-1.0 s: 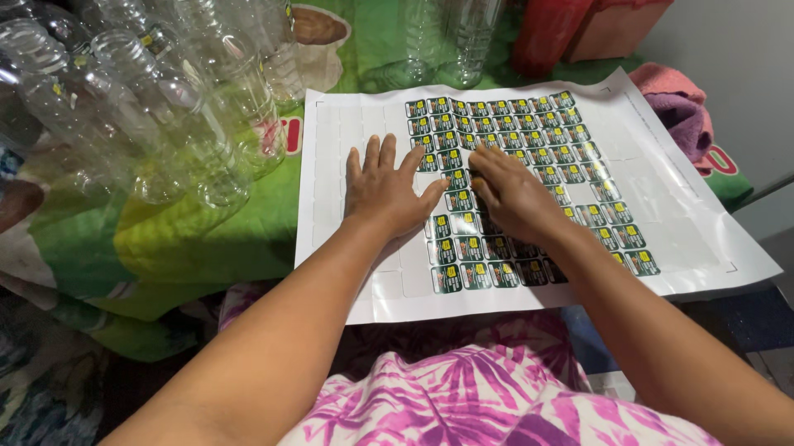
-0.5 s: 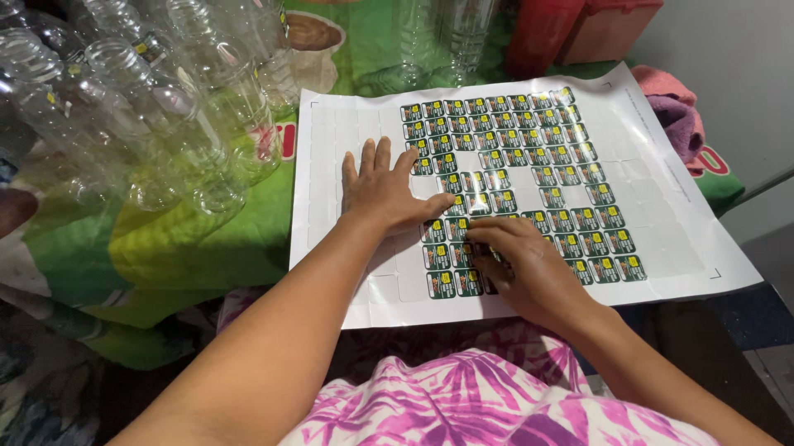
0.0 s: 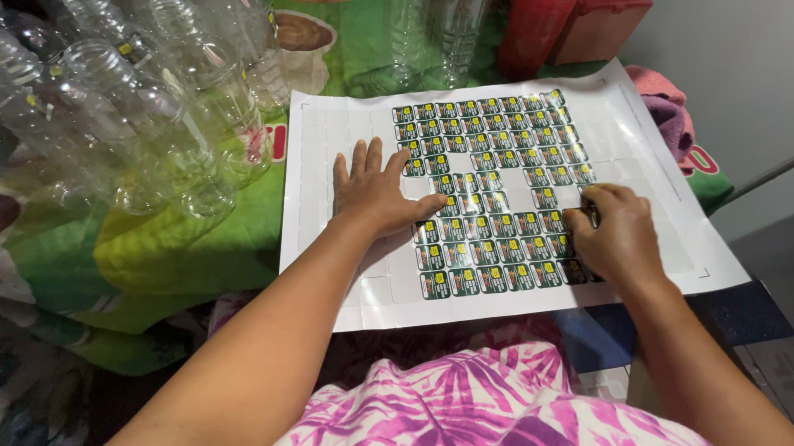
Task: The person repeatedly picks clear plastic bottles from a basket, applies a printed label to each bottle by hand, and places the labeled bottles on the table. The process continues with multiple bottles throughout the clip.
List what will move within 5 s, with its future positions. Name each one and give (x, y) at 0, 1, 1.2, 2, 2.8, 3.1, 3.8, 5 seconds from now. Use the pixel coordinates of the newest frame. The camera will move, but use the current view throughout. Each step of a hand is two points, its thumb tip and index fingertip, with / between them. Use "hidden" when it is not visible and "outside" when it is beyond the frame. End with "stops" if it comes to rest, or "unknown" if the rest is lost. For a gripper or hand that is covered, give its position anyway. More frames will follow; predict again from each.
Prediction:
small green and yellow printed label: (574, 154) (574, 154) (574, 154) (574, 154) (577, 144) (578, 141) (572, 142) (569, 133)
left hand: (444, 208)/(406, 151) (443, 206)/(405, 150) (443, 206)/(405, 151) (502, 193)/(484, 155) (500, 187)/(494, 169) (521, 176)/(511, 162) (564, 165)/(570, 135) (564, 142)/(559, 140)
right hand: (570, 214)/(583, 194) (573, 171)/(578, 158) (567, 158)/(575, 145) (517, 180)/(521, 162) (531, 170)/(550, 150) (573, 149)/(572, 131) (568, 153)/(580, 147) (579, 133)/(579, 131)

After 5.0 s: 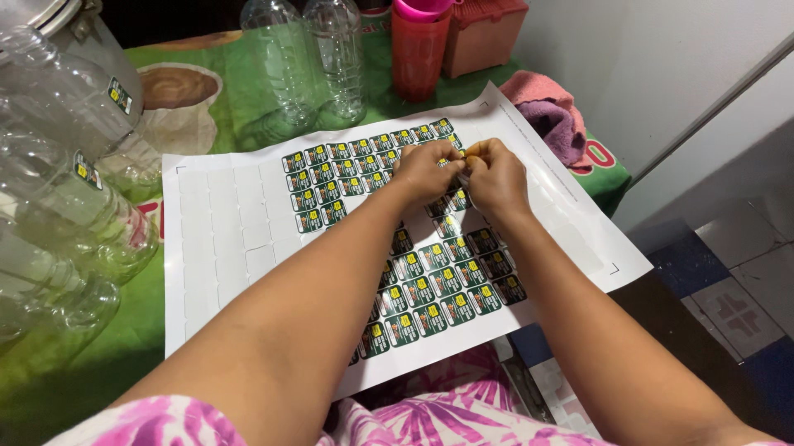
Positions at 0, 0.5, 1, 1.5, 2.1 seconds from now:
small green and yellow printed label: (459, 162) (429, 155) (364, 167) (333, 151) (326, 174)
left hand: (460, 168)/(456, 165) (418, 151)/(420, 165) (352, 170)/(357, 179) (306, 156)/(309, 152) (285, 101)/(240, 78)
right hand: (470, 159)/(471, 156) (428, 165)/(431, 136) (361, 174)/(366, 175) (334, 151)/(335, 151) (337, 189)/(318, 172)

